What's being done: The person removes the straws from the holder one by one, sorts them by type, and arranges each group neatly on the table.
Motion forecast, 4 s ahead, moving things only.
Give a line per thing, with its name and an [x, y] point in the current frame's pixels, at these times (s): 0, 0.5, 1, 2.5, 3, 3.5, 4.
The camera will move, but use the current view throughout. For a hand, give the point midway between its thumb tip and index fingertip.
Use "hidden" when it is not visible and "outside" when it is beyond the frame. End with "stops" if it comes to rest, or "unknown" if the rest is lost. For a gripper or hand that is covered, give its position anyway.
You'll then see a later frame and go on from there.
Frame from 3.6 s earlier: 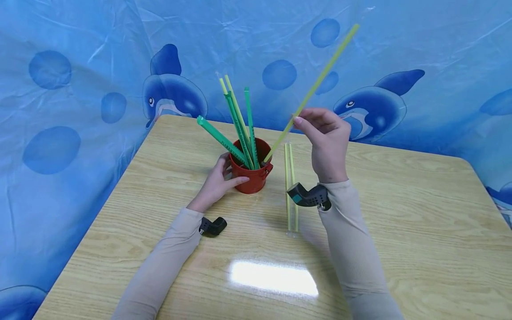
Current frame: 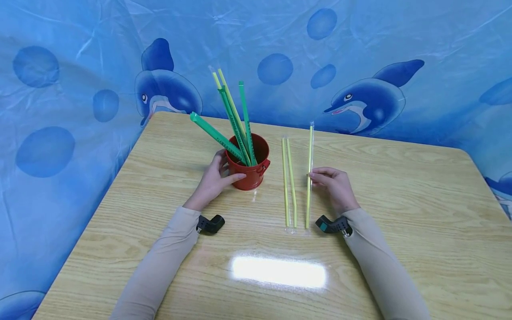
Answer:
wrapped yellow straw: [310, 177] [303, 181] [300, 184] [296, 183] stops
right hand: [314, 173] [308, 175] [305, 178] [302, 178] [301, 177] [303, 176] [299, 167]

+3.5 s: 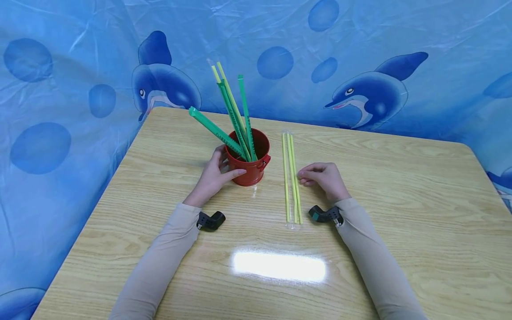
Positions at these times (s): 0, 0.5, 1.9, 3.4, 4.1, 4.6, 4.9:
wrapped yellow straw: [236, 109] [236, 109] [236, 109] [239, 113] [256, 97] [272, 93] [292, 89]
right hand: [304, 172] [300, 163] [244, 116] [244, 121] [258, 112] [272, 110] [286, 107]

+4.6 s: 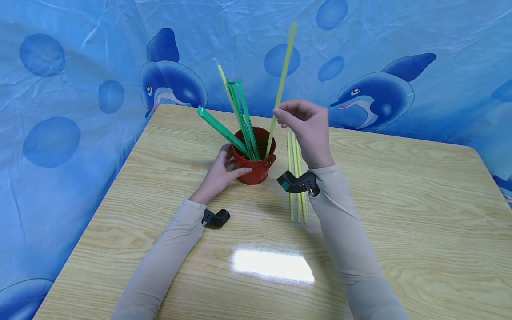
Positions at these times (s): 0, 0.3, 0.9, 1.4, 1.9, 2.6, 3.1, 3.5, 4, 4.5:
wrapped yellow straw: [280, 92] [300, 88] [322, 87] [330, 88] [346, 92] [351, 103] [341, 124] [338, 139] [330, 154] [319, 168]
right hand: [280, 110] [294, 107] [310, 106] [316, 107] [328, 108] [340, 117] [339, 131] [338, 141] [332, 153] [322, 163]

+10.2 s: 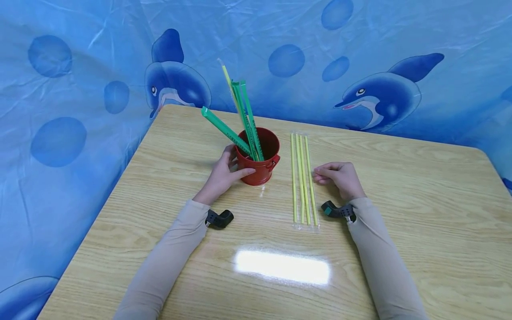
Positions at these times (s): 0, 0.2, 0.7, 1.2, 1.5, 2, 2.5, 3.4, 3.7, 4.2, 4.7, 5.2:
wrapped yellow straw: [239, 108] [239, 108] [239, 108] [239, 108] [239, 108] [239, 108] [243, 111] [234, 116] [234, 119] [231, 121] [239, 111] [251, 104]
right hand: [321, 170] [321, 169] [315, 166] [291, 141] [268, 128] [246, 121] [250, 121] [247, 130] [246, 133] [245, 134] [249, 129] [257, 122]

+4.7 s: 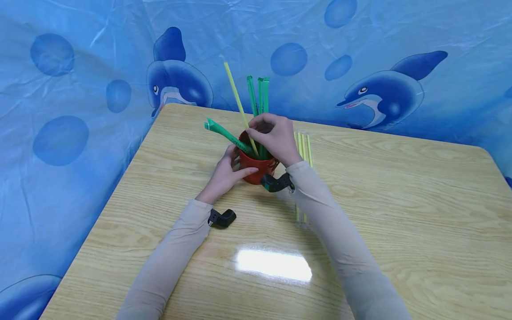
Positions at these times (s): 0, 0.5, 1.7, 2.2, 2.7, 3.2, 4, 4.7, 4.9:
wrapped yellow straw: [242, 110] [253, 103] [310, 69] [340, 73] [362, 84] [377, 95] [363, 127] [343, 163] [337, 168]
right hand: [252, 128] [259, 121] [300, 97] [323, 101] [339, 115] [351, 125] [356, 146] [346, 166] [341, 169]

